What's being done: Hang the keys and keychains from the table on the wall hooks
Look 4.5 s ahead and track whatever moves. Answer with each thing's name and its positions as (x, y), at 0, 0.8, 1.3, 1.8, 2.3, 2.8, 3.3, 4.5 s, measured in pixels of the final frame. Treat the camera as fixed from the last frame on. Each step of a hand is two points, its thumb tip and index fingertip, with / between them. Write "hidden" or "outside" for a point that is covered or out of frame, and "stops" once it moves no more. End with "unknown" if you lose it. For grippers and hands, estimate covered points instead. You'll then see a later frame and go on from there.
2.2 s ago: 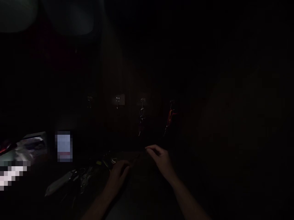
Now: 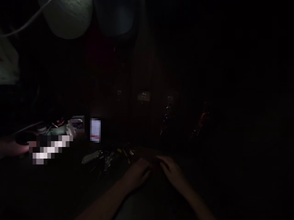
brass key with red strap: (154, 164) (156, 169) (155, 168) (164, 165) (182, 147) (205, 130) (205, 121) (199, 122)
left hand: (149, 172)/(155, 170) (148, 173)/(152, 171) (147, 163)/(150, 158) (149, 169)/(153, 166) (149, 168)/(153, 166) (150, 168)/(154, 166) (150, 167)/(154, 167) (150, 168)/(153, 170)
right hand: (161, 163)/(155, 157) (163, 167)/(160, 166) (165, 161)/(165, 159) (169, 157)/(169, 155) (182, 142)/(182, 139) (211, 112)/(218, 109) (211, 107)/(216, 105) (207, 114)/(205, 113)

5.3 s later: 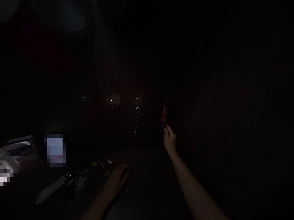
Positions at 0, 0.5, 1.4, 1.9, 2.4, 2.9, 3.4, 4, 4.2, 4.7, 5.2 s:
red cord keychain with gold beads: (107, 163) (107, 163) (107, 163) (107, 164) (116, 151) (126, 158) (130, 150) (145, 138) (158, 127) (173, 115) (167, 118)
left hand: (129, 171)/(133, 172) (126, 168)/(128, 162) (94, 153)/(98, 149) (106, 156)/(103, 157) (114, 147)/(113, 145) (119, 165)/(125, 158) (124, 159)/(128, 157) (129, 141)/(130, 138) (142, 133)/(142, 129) (161, 115)/(163, 109) (162, 119)/(164, 113)
right hand: (166, 128)/(164, 124) (158, 144)/(155, 138) (136, 171)/(131, 170) (136, 170)/(131, 169) (128, 164)/(126, 165) (124, 151)/(124, 152) (129, 144)/(128, 142) (153, 137)/(154, 135) (167, 127)/(167, 124) (179, 111)/(179, 109) (172, 116)/(172, 116)

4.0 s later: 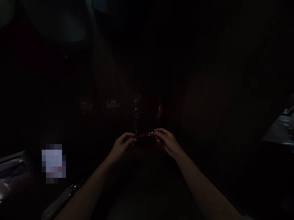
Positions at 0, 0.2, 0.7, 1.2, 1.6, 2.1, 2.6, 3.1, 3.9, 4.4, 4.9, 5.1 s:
red cord keychain with gold beads: (148, 134) (158, 123) (168, 111) (163, 115) (161, 118) (159, 114) stops
key with yellow-green tag: (99, 171) (99, 171) (99, 171) (99, 171) (99, 171) (99, 171) (99, 171) (99, 171) (99, 171) (99, 171) (108, 172) (111, 172)
bunch of silver keys: hidden hidden hidden hidden hidden hidden hidden hidden hidden hidden (111, 180) (117, 175)
left hand: (135, 139)/(135, 137) (146, 130)/(145, 127) (159, 113)/(159, 107) (159, 116)/(160, 111) (161, 124)/(160, 116) (161, 144)/(161, 137) (147, 169)/(149, 165) (133, 187)/(138, 182) (96, 195)/(100, 177) (112, 202)/(118, 179) (109, 181)/(111, 171) (115, 188)/(119, 171)
right hand: (155, 132)/(155, 131) (166, 122)/(165, 120) (173, 108)/(172, 106) (167, 113)/(166, 112) (163, 121)/(162, 122) (162, 137)/(162, 135) (157, 156)/(155, 154) (154, 164)/(151, 166) (150, 164)/(148, 166) (129, 168)/(126, 169) (126, 169)/(121, 170) (125, 169)/(121, 169)

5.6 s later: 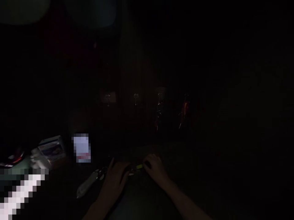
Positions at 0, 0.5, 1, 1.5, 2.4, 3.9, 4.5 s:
key with yellow-green tag: (139, 167) (145, 147) (134, 136) (139, 115) (137, 113) stops
left hand: (127, 173)/(131, 164) (126, 173)/(130, 166) (123, 172)/(127, 163) (124, 174)/(128, 163) (125, 173)/(129, 167) (131, 184)/(134, 185) (131, 175)/(133, 176)
right hand: (145, 164)/(143, 163) (150, 144)/(148, 145) (139, 133)/(136, 134) (140, 107)/(139, 108) (141, 120)/(139, 118) (155, 162)/(150, 159) (137, 175)/(135, 177)

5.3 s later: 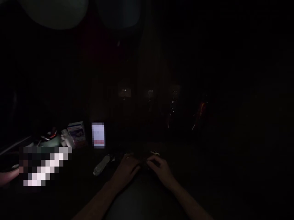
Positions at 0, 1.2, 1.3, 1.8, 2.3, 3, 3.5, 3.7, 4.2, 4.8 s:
dark key on a ring: (144, 163) (152, 113) (151, 108) (150, 107) (150, 107) (150, 107) hidden hidden hidden hidden
left hand: (139, 167)/(143, 163) (130, 157)/(135, 156) (130, 157)/(134, 155) (131, 158)/(135, 158) (133, 159)/(136, 156) (120, 152)/(123, 144) (128, 154)/(130, 152) (127, 153)/(131, 148) (127, 154)/(130, 154) (125, 149)/(126, 149)
right hand: (148, 161)/(147, 163) (156, 108)/(156, 111) (154, 102)/(154, 104) (158, 110)/(158, 109) (161, 147)/(158, 148) (162, 155)/(159, 154) (163, 154)/(159, 155) (162, 155)/(158, 155) (162, 155)/(159, 156) (148, 155)/(145, 153)

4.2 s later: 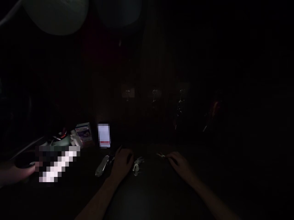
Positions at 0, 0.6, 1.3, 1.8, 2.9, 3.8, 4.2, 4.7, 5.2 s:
dark keychain: hidden (132, 153) (137, 156) (151, 141) (156, 111) (154, 107) stops
bunch of silver keys: (137, 166) (137, 166) (137, 166) (137, 166) (137, 166) (137, 166) (139, 161) (137, 160) (143, 160)
left hand: (132, 156)/(134, 156) (129, 151)/(131, 151) (132, 154)/(135, 154) (128, 151)/(130, 149) (128, 150)/(130, 148) (129, 153)/(131, 150) (138, 166)/(139, 159) (133, 156)/(134, 152) (142, 162)/(146, 159)
right hand: (169, 158)/(165, 158) (154, 158)/(150, 156) (136, 154)/(136, 156) (150, 135)/(151, 137) (155, 103)/(157, 105) (169, 146)/(168, 146) (172, 156)/(169, 155) (171, 163)/(168, 161) (163, 156)/(163, 159)

